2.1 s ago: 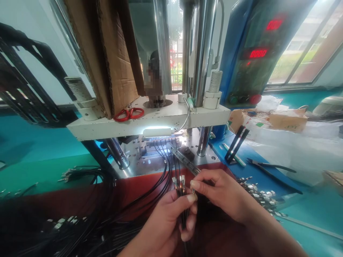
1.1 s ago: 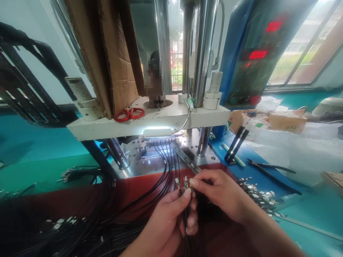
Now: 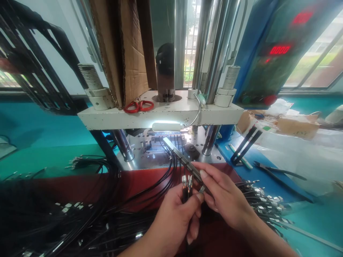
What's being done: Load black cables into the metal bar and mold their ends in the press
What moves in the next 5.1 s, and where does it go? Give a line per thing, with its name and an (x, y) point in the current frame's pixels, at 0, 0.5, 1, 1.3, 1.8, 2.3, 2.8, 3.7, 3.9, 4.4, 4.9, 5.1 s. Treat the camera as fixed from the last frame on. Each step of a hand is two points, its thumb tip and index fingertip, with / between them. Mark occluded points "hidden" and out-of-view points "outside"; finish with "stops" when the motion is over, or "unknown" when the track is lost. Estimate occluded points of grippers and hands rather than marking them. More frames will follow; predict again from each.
long metal bar: (186, 164) (194, 160) (190, 163) (186, 164) (183, 164) (191, 165) (192, 167) (192, 166) (192, 166) (187, 164) (187, 167) (192, 166)
left hand: (203, 189)/(200, 206) (201, 186)/(200, 189) (195, 183)/(194, 188) (196, 185)/(193, 195) (196, 184)/(194, 197) (191, 182)/(193, 186) (185, 177)/(190, 180) (190, 177)/(190, 180) (192, 177)/(191, 183) (196, 180)/(194, 187) (194, 180)/(194, 187) (184, 176)/(189, 178)
right hand: (200, 171)/(192, 164) (207, 166)/(200, 160) (202, 169)/(195, 163) (200, 171)/(193, 165) (199, 173)/(191, 168) (204, 169)/(196, 164) (205, 170)/(195, 163) (205, 169)/(196, 163) (205, 169)/(196, 163) (201, 170)/(194, 165) (201, 173)/(193, 168) (205, 169)/(198, 164)

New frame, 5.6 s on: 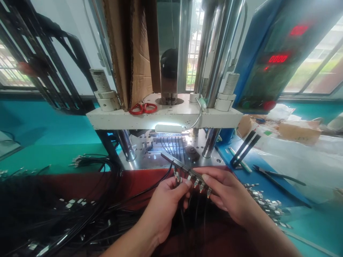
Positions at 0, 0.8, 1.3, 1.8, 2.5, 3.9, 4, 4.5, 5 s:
left hand: (192, 179)/(191, 188) (187, 178)/(188, 184) (183, 184)/(180, 181) (184, 175)/(183, 187) (185, 176)/(181, 189) (180, 172)/(179, 183) (181, 173)/(180, 183) (181, 174)/(178, 187) (158, 169)/(166, 170)
right hand: (202, 174)/(194, 168) (202, 173)/(195, 169) (204, 172)/(196, 167) (203, 173)/(195, 167) (202, 174)/(194, 170) (207, 174)/(198, 172) (206, 175)/(198, 173) (204, 178)/(196, 175) (209, 173)/(202, 168)

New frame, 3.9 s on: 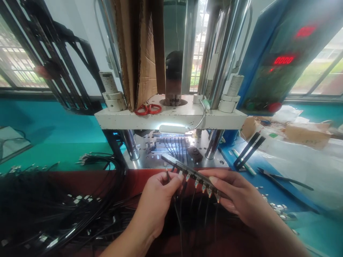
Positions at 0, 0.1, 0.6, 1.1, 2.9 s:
long metal bar: (192, 175) (191, 175) (190, 175) (196, 170) (211, 175)
bunch of black cables with metal plugs: (194, 208) (194, 208) (193, 209) (194, 203) (204, 200)
bunch of black cables with molded ends: (177, 157) (177, 157) (177, 157) (177, 157) (175, 166)
left hand: (183, 172)/(182, 183) (184, 173)/(183, 183) (184, 174)/(180, 186) (161, 169)/(169, 170) (186, 157)/(188, 160)
right hand: (210, 175)/(201, 173) (209, 175)/(200, 173) (207, 178)/(199, 176) (212, 174)/(205, 169) (227, 185)/(225, 184)

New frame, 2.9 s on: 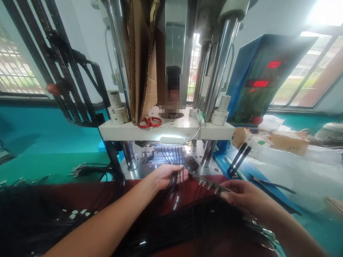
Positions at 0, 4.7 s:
long metal bar: (208, 183) (174, 189)
bunch of black cables with metal plugs: (203, 207) (179, 207)
long metal bar: (169, 150) (171, 182)
left hand: (184, 166)/(186, 169) (149, 200)/(151, 199)
right hand: (223, 191)/(220, 191) (233, 198)/(226, 191)

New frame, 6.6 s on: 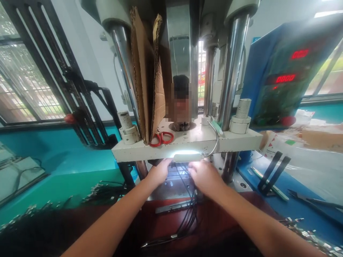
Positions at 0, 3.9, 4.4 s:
left hand: (173, 164)/(174, 160) (183, 168)/(181, 161) (187, 167)/(185, 163)
right hand: (191, 168)/(191, 171) (193, 165)/(194, 162) (189, 166)/(190, 164)

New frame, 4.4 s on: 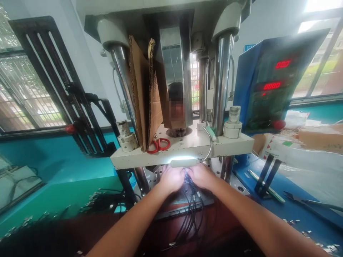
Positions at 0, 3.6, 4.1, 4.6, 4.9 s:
bunch of black cables with metal plugs: (192, 198) (191, 208) (199, 215) (174, 221) (179, 220)
long metal bar: (183, 210) (183, 210) (192, 216) hidden hidden

